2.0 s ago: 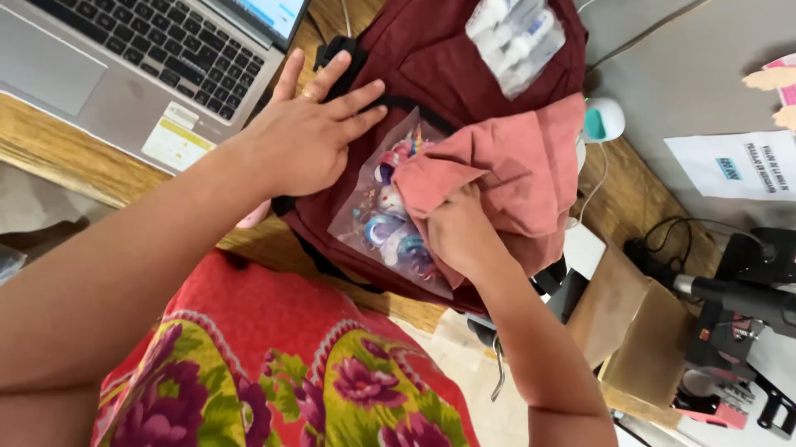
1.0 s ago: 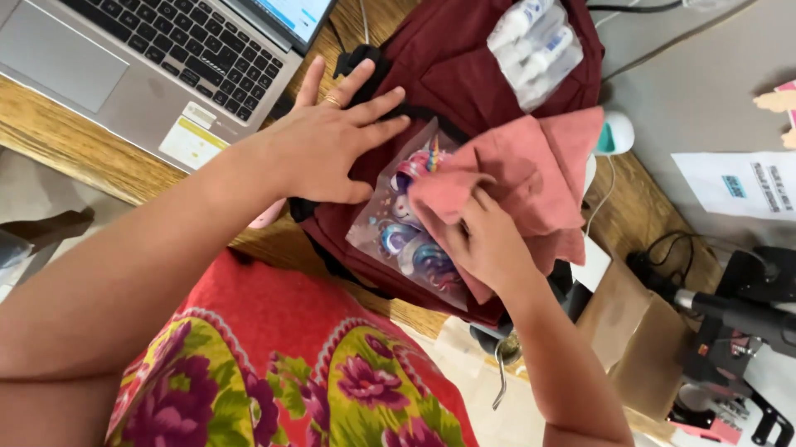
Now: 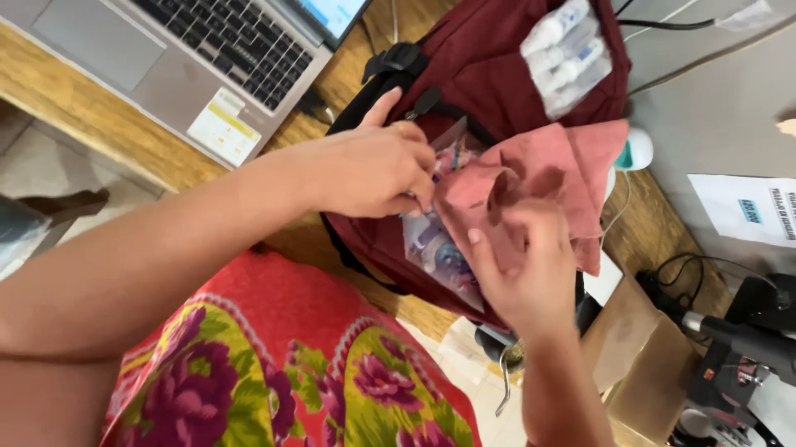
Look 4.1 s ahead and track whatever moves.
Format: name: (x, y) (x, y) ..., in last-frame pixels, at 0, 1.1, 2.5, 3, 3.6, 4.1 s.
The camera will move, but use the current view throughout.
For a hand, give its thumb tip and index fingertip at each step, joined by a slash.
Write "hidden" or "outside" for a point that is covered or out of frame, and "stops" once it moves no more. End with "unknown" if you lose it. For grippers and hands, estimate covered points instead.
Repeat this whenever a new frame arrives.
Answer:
pink cloth: (547, 180) (518, 178) (529, 182) (532, 188) (532, 188) (537, 180)
maroon backpack with unicorn transfer: (483, 127) (468, 121) (466, 121) (477, 118) stops
left hand: (415, 211)/(410, 210) (362, 255)/(367, 231) (359, 259)/(368, 234) (355, 246)/(362, 232) (352, 243)/(355, 228) (357, 239)/(379, 239)
right hand: (481, 230)/(508, 222) (401, 225)/(392, 217) (418, 223)/(409, 210) (390, 253)/(394, 227) (415, 237)/(410, 230) (431, 218)/(448, 202)

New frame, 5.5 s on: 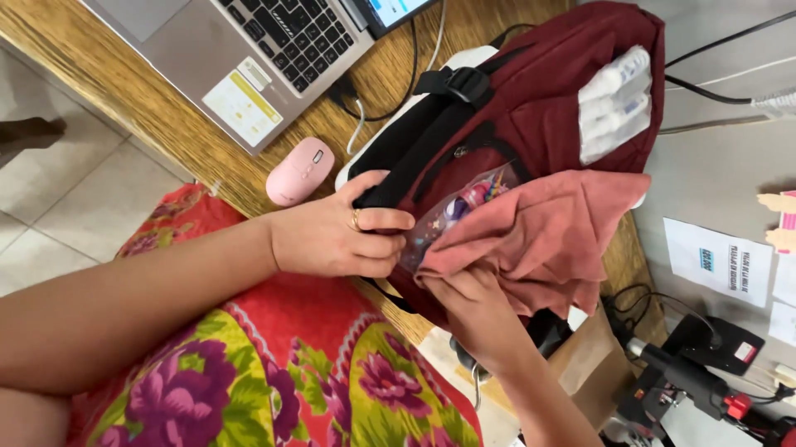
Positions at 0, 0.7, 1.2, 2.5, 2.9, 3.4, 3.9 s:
pink cloth: (547, 233) (551, 233) (552, 233) (556, 229) (558, 229) (562, 225) (575, 224)
left hand: (390, 260)/(394, 260) (393, 266)/(394, 259) (393, 272)/(394, 261) (391, 277)/(394, 260) (389, 282)/(394, 261) (393, 278)/(400, 261) (397, 276)/(400, 260)
right hand: (441, 292)/(416, 271) (428, 268)/(411, 247) (430, 258)/(414, 238) (436, 242)/(420, 227) (426, 245)/(408, 233) (435, 237)/(421, 229) (460, 237)/(455, 237)

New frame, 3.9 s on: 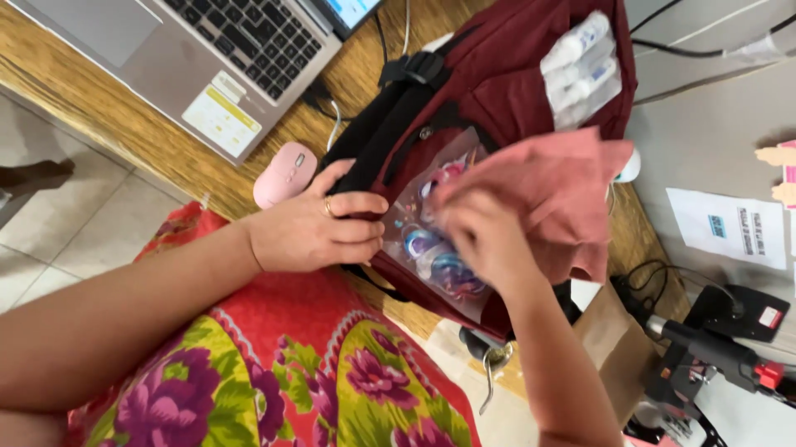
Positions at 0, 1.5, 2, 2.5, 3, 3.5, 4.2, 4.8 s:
pink cloth: (550, 192) (545, 222) (565, 211) (555, 224) (578, 204) (579, 204) (584, 202) (593, 202)
maroon backpack with unicorn transfer: (488, 132) (489, 137) (498, 150) (498, 140) (503, 140) (505, 147) (506, 144) (508, 152)
left hand: (375, 260)/(378, 245) (370, 254)/(381, 245) (371, 254)/(387, 250) (373, 246)/(392, 246) (371, 251)/(387, 248) (370, 250)/(385, 250) (368, 251)/(382, 250) (362, 250)/(381, 247)
right hand: (440, 220)/(436, 220) (444, 290)/(431, 287) (485, 267)/(480, 263) (455, 297)/(448, 298) (476, 231)/(474, 227) (488, 195)/(481, 189) (472, 171)/(466, 169) (512, 202)/(511, 198)

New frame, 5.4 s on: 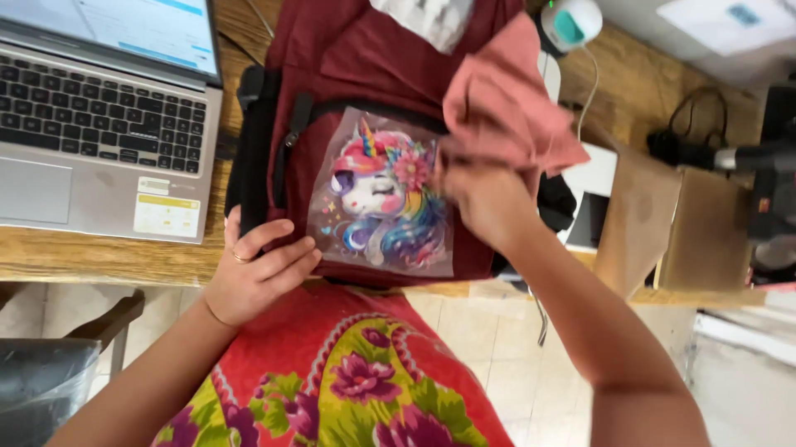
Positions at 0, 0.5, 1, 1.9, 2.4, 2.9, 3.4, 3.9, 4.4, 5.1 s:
pink cloth: (507, 109) (508, 114) (509, 111) (510, 118) (504, 137) (509, 141) (509, 141) (509, 141) (501, 132) (478, 154)
left hand: (308, 270)/(321, 261) (306, 270)/(320, 264) (306, 270)/(321, 262) (306, 269)/(320, 262) (306, 270)/(321, 261) (313, 278)/(325, 261) (322, 274)/(347, 276) (337, 286)/(354, 285) (402, 307)/(416, 289) (391, 302)/(403, 290)
right hand: (446, 188)/(451, 197) (436, 190)/(441, 192) (443, 185)/(444, 188) (424, 212)/(425, 212) (426, 250)/(428, 253) (449, 287)/(433, 248) (444, 266)/(438, 261) (444, 286)/(439, 283) (446, 226)/(435, 203) (432, 272)/(434, 269)

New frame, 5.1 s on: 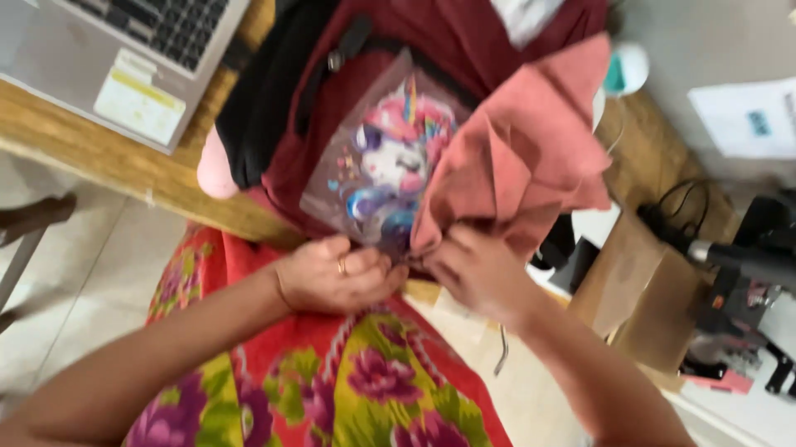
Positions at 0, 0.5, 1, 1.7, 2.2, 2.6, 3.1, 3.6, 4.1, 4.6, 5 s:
pink cloth: (522, 155) (520, 151) (515, 162) (511, 161) (519, 148) (524, 129) (561, 85) (544, 98) stops
maroon backpack with unicorn transfer: (433, 68) (427, 59) (430, 63) (431, 66) (431, 65) (421, 60) (421, 51) (417, 53) stops
left hand: (383, 283)/(398, 274) (392, 277)/(397, 281) (392, 280)/(390, 287) (386, 287)/(391, 290) (393, 283)/(394, 285) (393, 282)/(392, 289) (372, 301)/(383, 296) (319, 249)/(311, 222) (317, 246)/(307, 222) (312, 247)/(303, 222) (310, 244)/(298, 220)
right hand: (429, 266)/(434, 263) (429, 260)/(438, 264) (423, 266)/(432, 271) (402, 260)/(413, 264) (439, 220)/(434, 213) (396, 178)/(393, 172) (427, 67)/(422, 47) (399, 99)/(375, 88) (390, 108)/(382, 111) (336, 139)/(327, 134) (349, 139)/(341, 150)

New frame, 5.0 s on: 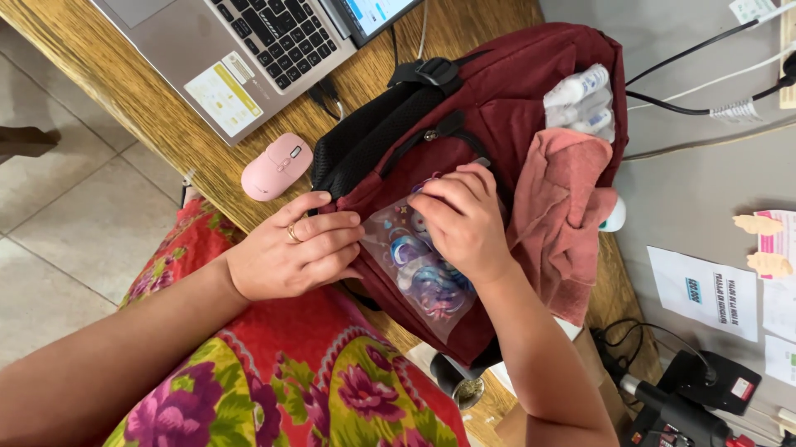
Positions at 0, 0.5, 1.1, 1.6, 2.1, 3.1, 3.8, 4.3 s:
white and teal mini heat press: (613, 215) (613, 215) (613, 215) (590, 207) (683, 227) (439, 239) (434, 234) (428, 234)
maroon backpack with unicorn transfer: (486, 151) (486, 150) (490, 151) (492, 171) (498, 161) stops
left hand: (365, 271)/(361, 247) (366, 273)/(362, 251) (392, 283)/(398, 236) (355, 271)/(384, 222) (350, 258)/(370, 243) (354, 240)/(361, 240) (352, 239)/(360, 240) (355, 252)/(365, 244)
right hand: (424, 197)/(411, 202) (429, 198)/(413, 204) (462, 197)/(451, 191) (579, 214)/(624, 198) (689, 230)/(725, 223) (443, 232)/(467, 190) (430, 225)/(450, 180) (430, 231)/(453, 187)

